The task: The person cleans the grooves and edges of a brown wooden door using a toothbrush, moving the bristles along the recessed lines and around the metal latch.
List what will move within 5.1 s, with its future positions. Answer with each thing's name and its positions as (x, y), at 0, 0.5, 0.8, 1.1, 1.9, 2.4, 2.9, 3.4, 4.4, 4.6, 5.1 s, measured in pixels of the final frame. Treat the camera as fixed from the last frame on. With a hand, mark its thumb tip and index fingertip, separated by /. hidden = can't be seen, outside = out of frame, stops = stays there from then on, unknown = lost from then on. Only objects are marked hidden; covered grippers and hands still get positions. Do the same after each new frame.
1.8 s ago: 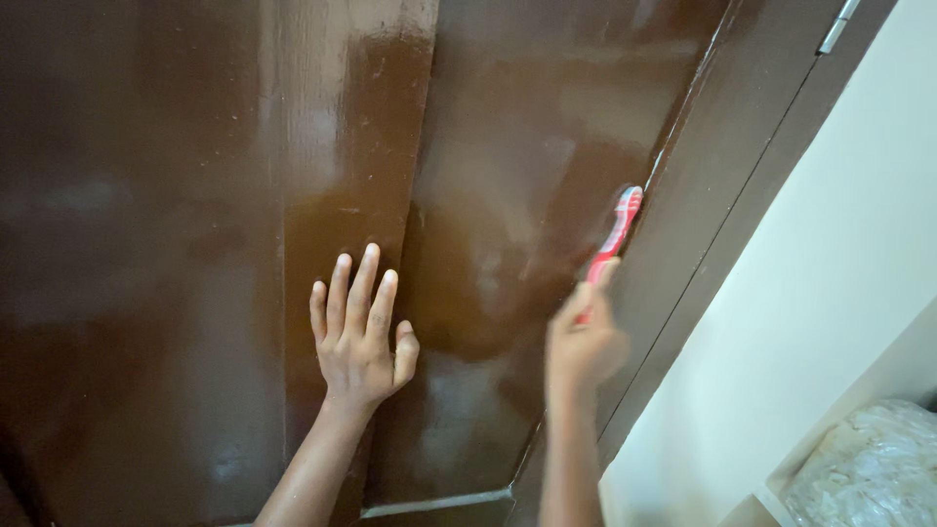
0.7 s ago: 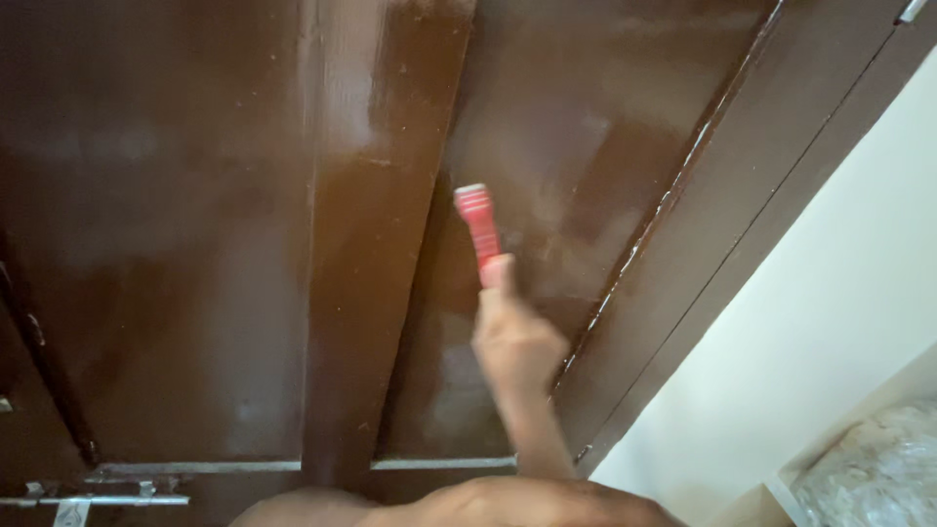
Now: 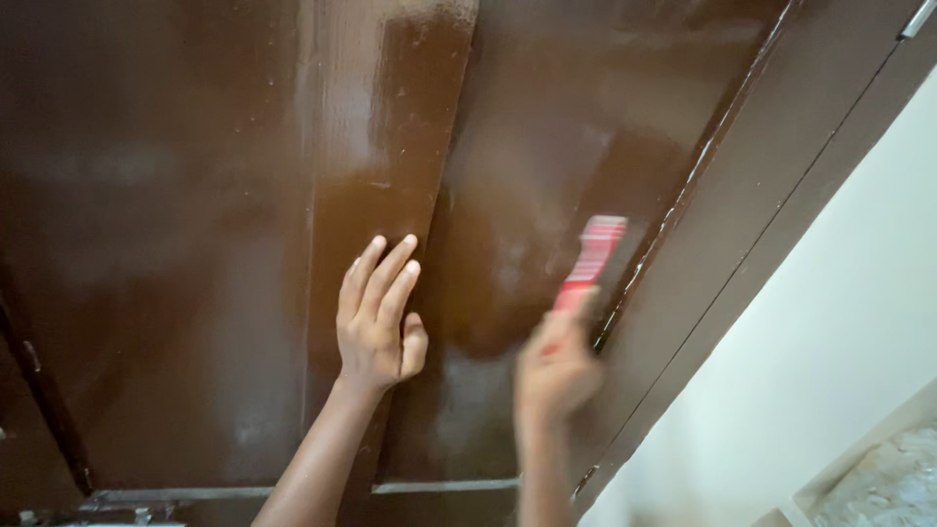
red and white toothbrush: (578, 285) (475, 318) (566, 324) (571, 337) (505, 361) (567, 375) (565, 385) (505, 398) (450, 437) (516, 378) (396, 522)
right hand: (551, 313)/(583, 287) (485, 351)/(506, 325) (538, 353)/(566, 330) (550, 362)/(578, 341) (497, 387)/(519, 362) (532, 396)/(559, 376) (542, 410)/(567, 390) (484, 417)/(482, 428) (454, 464)/(463, 444) (501, 406)/(521, 380) outside/(402, 515)

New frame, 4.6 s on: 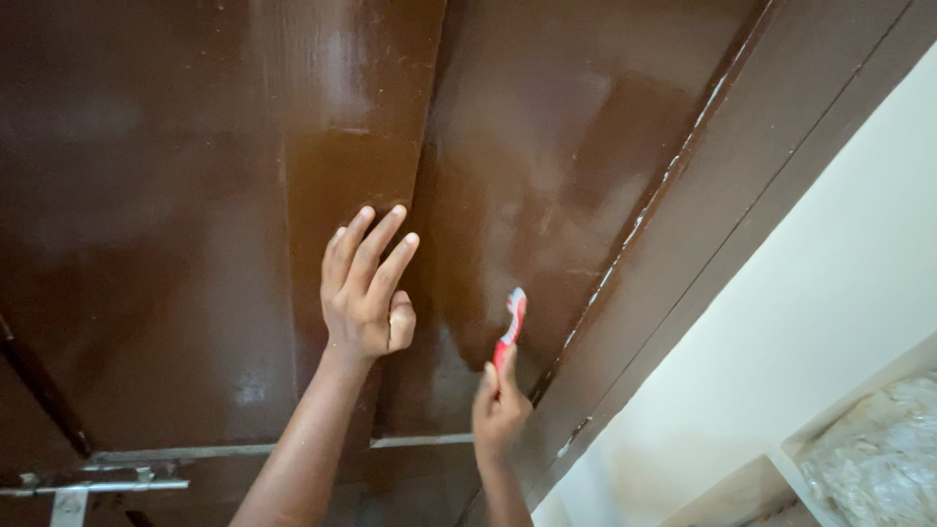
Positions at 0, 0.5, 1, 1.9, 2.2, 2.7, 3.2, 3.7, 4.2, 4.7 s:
red and white toothbrush: (505, 343) (385, 476) (477, 436) (531, 449) (532, 456) (451, 466) (395, 474) (406, 468) (445, 435) (488, 433)
left hand: (399, 287)/(410, 234) (397, 296)/(411, 243) (397, 295)/(410, 244) (401, 293)/(418, 243) (402, 293)/(419, 242) (407, 292)/(425, 242) (411, 308)/(438, 260) (414, 316)/(441, 268) stops
right hand: (490, 369)/(509, 345) (383, 503)/(390, 470) (478, 449)/(470, 436) (546, 473)/(541, 455) (532, 484)/(526, 471) (448, 492)/(456, 473) (398, 504)/(401, 488) (410, 496)/(411, 465) (474, 450)/(455, 428) (509, 447)/(496, 430)

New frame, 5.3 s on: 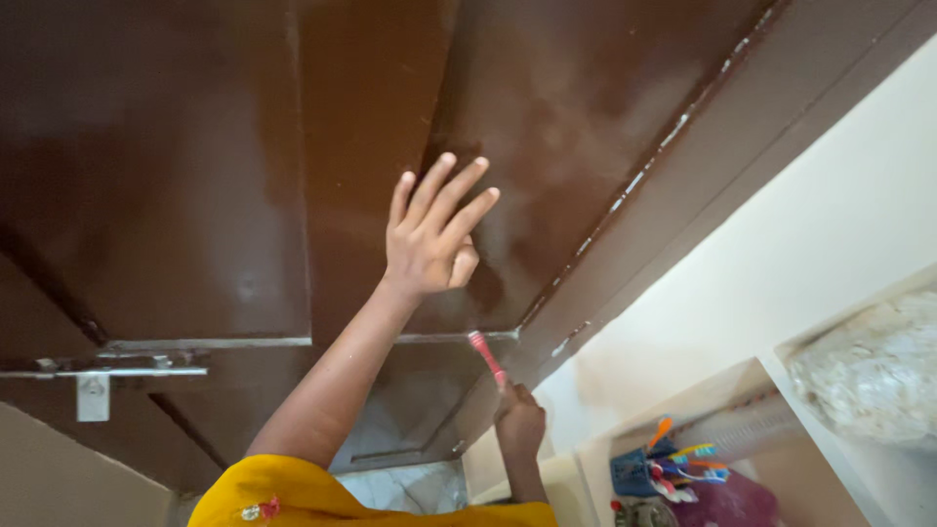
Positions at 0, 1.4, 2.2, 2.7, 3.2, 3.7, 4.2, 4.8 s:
red and white toothbrush: (498, 372) (498, 381) (464, 383) (454, 378) (482, 362) (647, 198) (644, 193) (581, 323)
left hand: (463, 237)/(489, 190) (461, 238)/(490, 194) (459, 236)/(485, 191) (451, 242)/(479, 197) (450, 252)/(478, 207) (442, 254)/(468, 211) (438, 246)/(464, 206) (494, 260)/(521, 221)
right hand: (510, 395)/(506, 381) (493, 409)/(506, 384) (459, 408)/(462, 414) (447, 403)/(452, 383) (467, 394)/(466, 368) (611, 255)/(645, 224) (612, 236)/(654, 204) (564, 357)/(582, 335)

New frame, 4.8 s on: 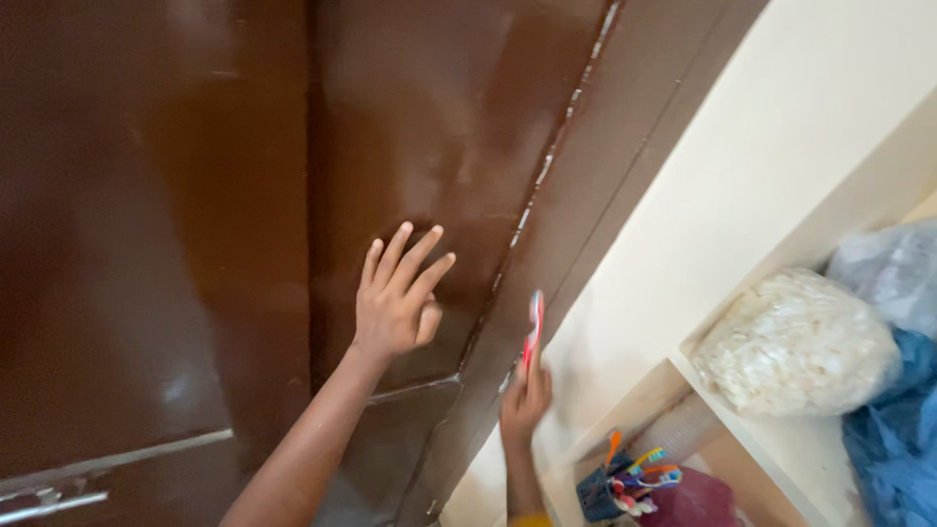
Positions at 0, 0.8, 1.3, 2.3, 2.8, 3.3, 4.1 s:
red and white toothbrush: (531, 340) (600, 207) (640, 136) (681, 149) (612, 246) (582, 284) (508, 342)
right hand: (522, 375)/(534, 351) (594, 244)/(617, 211) (628, 180)/(654, 146) (652, 179)/(646, 176) (575, 277)/(588, 252) (545, 314)/(553, 299) (504, 365)/(515, 345)

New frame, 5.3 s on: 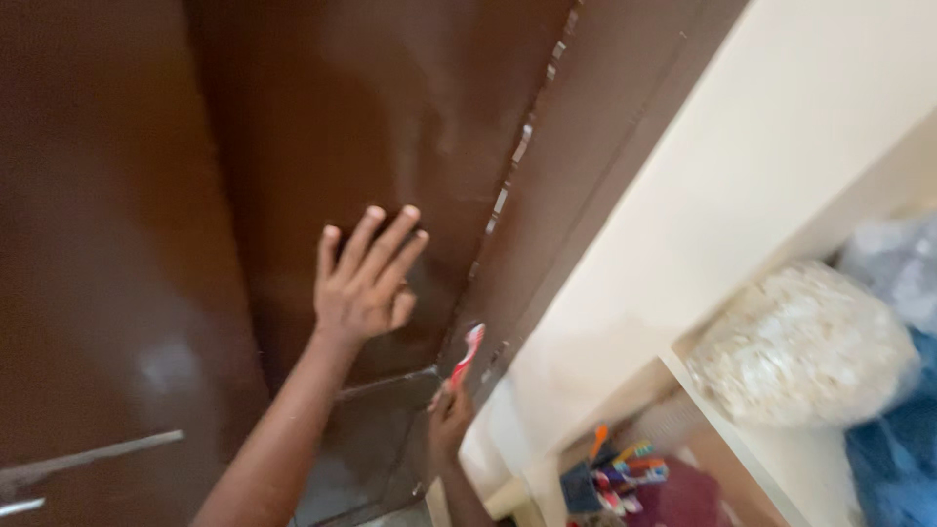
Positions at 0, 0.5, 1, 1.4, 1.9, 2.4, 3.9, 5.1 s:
red and white toothbrush: (461, 367) (321, 270) outside (5, 452) (247, 444) (263, 450) (267, 462) (285, 437)
left hand: (402, 278)/(417, 231) (244, 336)/(216, 288) outside outside outside outside outside outside
right hand: (445, 385)/(448, 374) (352, 299)/(340, 265) (33, 408)/outside (47, 493)/(11, 454) (293, 465)/(240, 442) (315, 470)/(261, 447) (301, 483)/(270, 462) (280, 470)/(289, 463)

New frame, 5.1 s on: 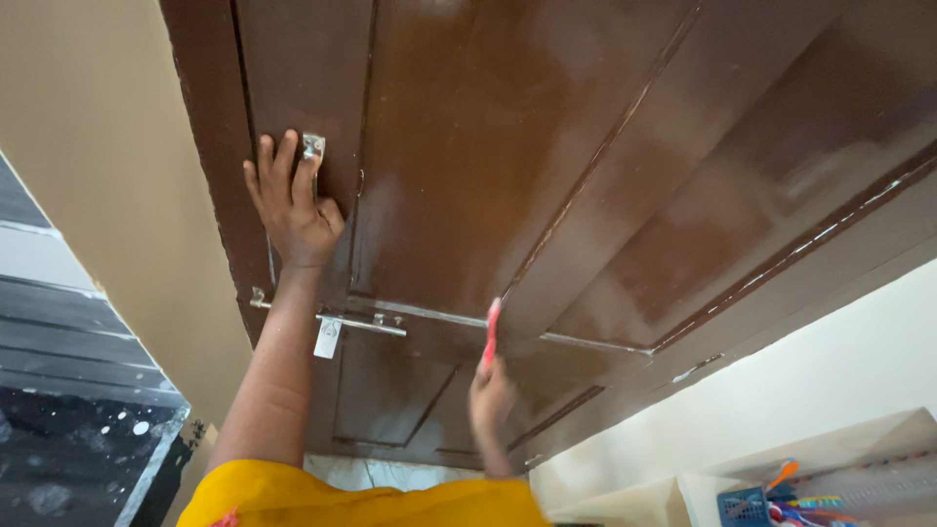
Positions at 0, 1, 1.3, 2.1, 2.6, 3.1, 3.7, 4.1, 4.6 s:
red and white toothbrush: (490, 343) (444, 344) (439, 337) (434, 342) (472, 347) (494, 329) (388, 342) (403, 338) (381, 333)
left hand: (313, 200)/(315, 161) (315, 199)/(315, 159) (318, 200)/(312, 162) (313, 208)/(308, 166) (311, 203)/(304, 160) (307, 207)/(305, 163) (311, 215)/(302, 170) (318, 220)/(310, 176) (320, 217)/(304, 172)
right hand: (483, 363)/(486, 362) (453, 367)/(453, 358) (453, 360)/(454, 355) (451, 358)/(447, 348) (484, 369)/(485, 365) (485, 350)/(489, 351) (401, 367)/(398, 339) (427, 362)/(414, 339) (416, 353)/(392, 333)

